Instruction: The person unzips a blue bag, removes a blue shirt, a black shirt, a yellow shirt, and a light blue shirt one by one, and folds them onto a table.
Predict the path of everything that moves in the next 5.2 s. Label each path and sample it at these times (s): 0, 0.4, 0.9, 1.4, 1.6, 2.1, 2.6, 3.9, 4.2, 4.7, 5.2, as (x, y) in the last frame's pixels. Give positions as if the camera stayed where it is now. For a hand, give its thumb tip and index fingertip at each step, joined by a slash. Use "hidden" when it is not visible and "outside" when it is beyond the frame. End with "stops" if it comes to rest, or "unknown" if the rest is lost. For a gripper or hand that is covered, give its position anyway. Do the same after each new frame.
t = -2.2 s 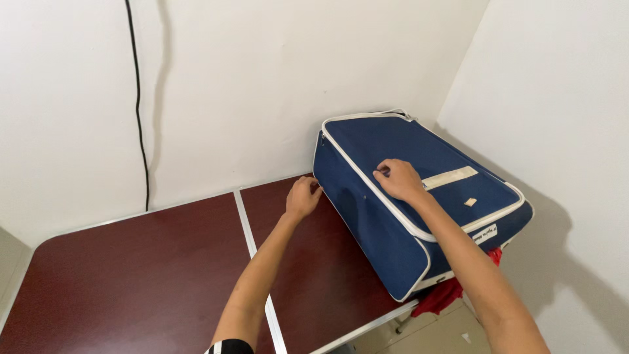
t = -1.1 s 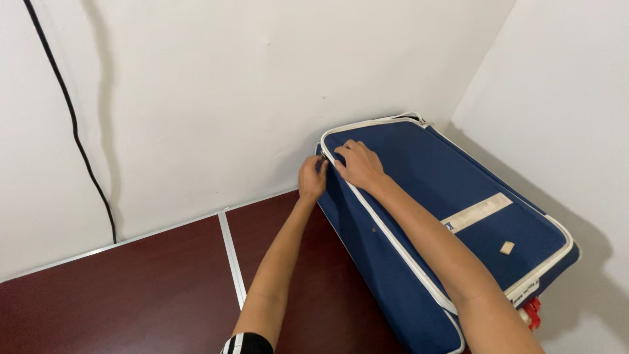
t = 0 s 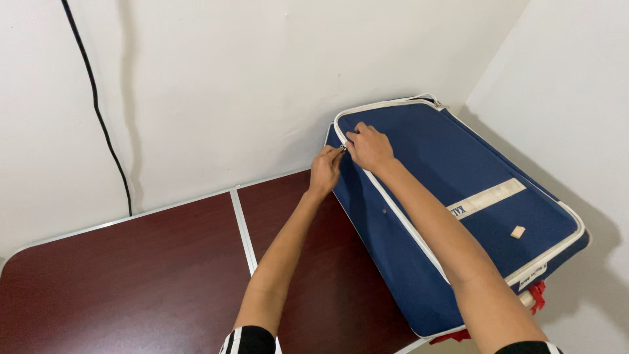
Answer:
navy blue suitcase with white trim: (447, 208) (446, 211) (445, 210) (448, 214) (452, 213) (453, 215) (460, 222) (478, 237) (476, 239) (472, 236) (468, 233)
left hand: (340, 154)/(342, 150) (354, 179)/(358, 174) (356, 176)/(359, 171) (370, 192)/(375, 186) (380, 206)/(385, 199) (393, 222)/(398, 215) (397, 221)/(399, 216) (452, 286)/(455, 282) (435, 264)/(443, 258) (441, 270)/(448, 263) (434, 262)/(445, 255)
right hand: (347, 144)/(349, 136) (346, 145)/(348, 137) (376, 179)/(373, 158) (401, 199)/(399, 182) (401, 199)/(399, 182) (407, 213)/(408, 190) (466, 281)/(463, 245) (458, 287)/(462, 276) (466, 284)/(472, 290) (451, 272)/(462, 283) (447, 272)/(457, 282)

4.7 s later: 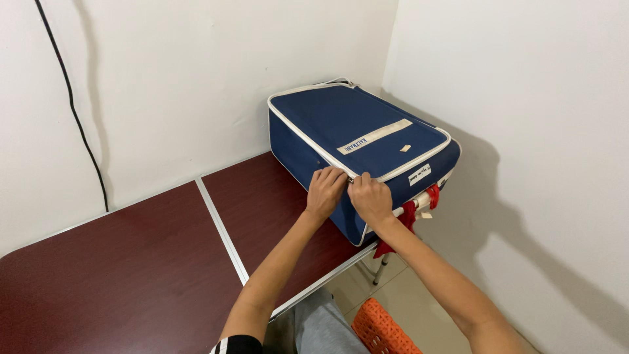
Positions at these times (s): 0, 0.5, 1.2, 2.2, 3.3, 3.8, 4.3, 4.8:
left hand: (345, 181)/(347, 174) (340, 178)/(346, 171) (340, 176)/(347, 171) (388, 182)/(381, 176) (404, 168)/(403, 167) (415, 165)/(413, 162) (417, 163)/(417, 158) (425, 161)/(426, 158)
right hand: (353, 183)/(361, 188) (351, 183)/(359, 189) (390, 188)/(400, 200) (400, 181)/(409, 190) (427, 161)/(436, 171) (431, 160)/(437, 167) (437, 156)/(444, 164) (439, 158)/(440, 152)

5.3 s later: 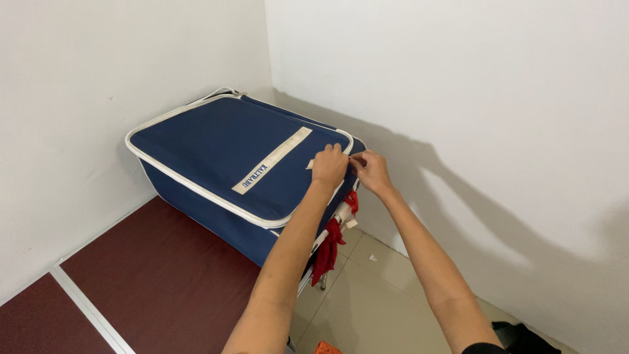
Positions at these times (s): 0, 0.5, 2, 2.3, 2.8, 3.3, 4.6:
navy blue suitcase with white trim: (248, 179) (249, 179) (248, 176) (253, 177) (257, 180) (257, 188) (251, 201)
left hand: (339, 163)/(338, 162) (345, 165)/(345, 161) (345, 170)/(341, 168) (346, 170)/(342, 169) (325, 181)/(325, 173) (279, 216)/(271, 206) (236, 219)/(206, 187)
right hand: (351, 161)/(352, 159) (362, 155)/(361, 155) (346, 131)/(349, 129) (353, 133)/(348, 130) (341, 162)/(330, 158) (301, 200)/(297, 193) (271, 215)/(273, 192)

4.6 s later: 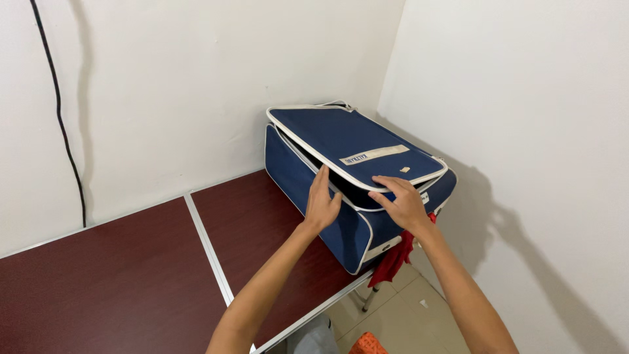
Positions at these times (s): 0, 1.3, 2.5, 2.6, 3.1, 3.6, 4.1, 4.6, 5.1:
navy blue suitcase with white trim: (356, 182) (359, 174) (367, 161) (368, 160) (365, 168) (369, 164) (371, 161) (375, 156) (375, 156)
left hand: (338, 193)/(325, 162) (374, 188)/(362, 162) (418, 195)/(405, 193) (419, 196)/(402, 196) (404, 181)/(400, 176) (397, 186)/(392, 177) (396, 187)/(390, 180) (393, 192)/(390, 179) (367, 188)/(363, 171)
right hand: (371, 194)/(374, 180) (435, 140)/(440, 138) (447, 147)/(448, 153) (443, 150)/(447, 159) (445, 154)/(451, 152) (449, 152)/(460, 149) (445, 159)/(468, 148) (426, 164)/(437, 148) (390, 164)/(394, 154)

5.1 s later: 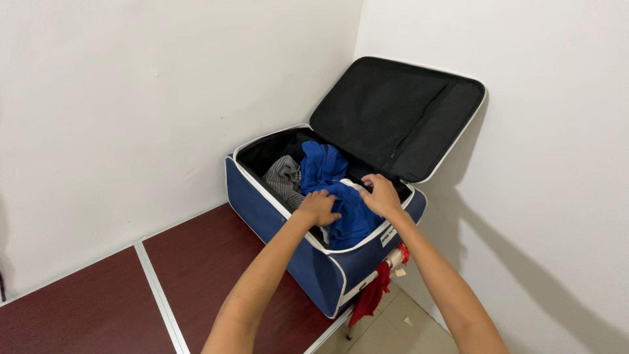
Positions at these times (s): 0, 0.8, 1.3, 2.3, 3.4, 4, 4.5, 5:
royal blue shirt: (336, 192) (331, 197) (328, 192) (331, 198) (347, 185) (334, 180) (314, 185) (275, 216)
left hand: (339, 218)/(334, 198) (316, 202)/(312, 187) (319, 203)/(312, 192) (316, 196)/(317, 179) (337, 197)/(337, 192) (318, 177)/(317, 175) (304, 193)/(305, 188) (246, 259)/(248, 235)
right hand: (361, 191)/(364, 180) (323, 191)/(337, 178) (328, 202)/(336, 194) (331, 173)/(337, 187) (366, 157)/(365, 155) (360, 165)/(372, 168) (348, 161)/(349, 166) (312, 180)/(328, 158)

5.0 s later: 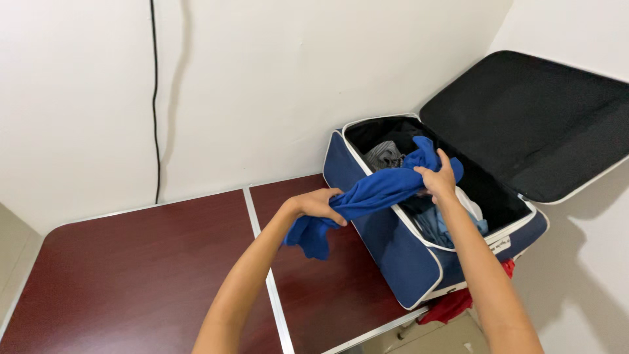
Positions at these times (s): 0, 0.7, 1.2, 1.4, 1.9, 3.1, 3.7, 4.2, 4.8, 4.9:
royal blue shirt: (375, 194) (297, 217) (225, 257) (208, 272) (194, 272) (137, 293) (91, 307) (66, 308) (42, 309) (39, 310)
left hand: (344, 225)/(346, 205) (245, 267)/(256, 239) (183, 308)/(182, 273) (167, 317)/(161, 288) (141, 327)/(138, 302) outside outside outside outside outside
right hand: (417, 169)/(438, 151) (327, 184)/(339, 170) (258, 220)/(271, 204) (244, 229)/(260, 221) (246, 250)/(216, 240) (177, 253)/(174, 235) (131, 265)/(122, 243) (108, 263)/(97, 243) (82, 262)/(70, 244) (79, 263)/(66, 245)

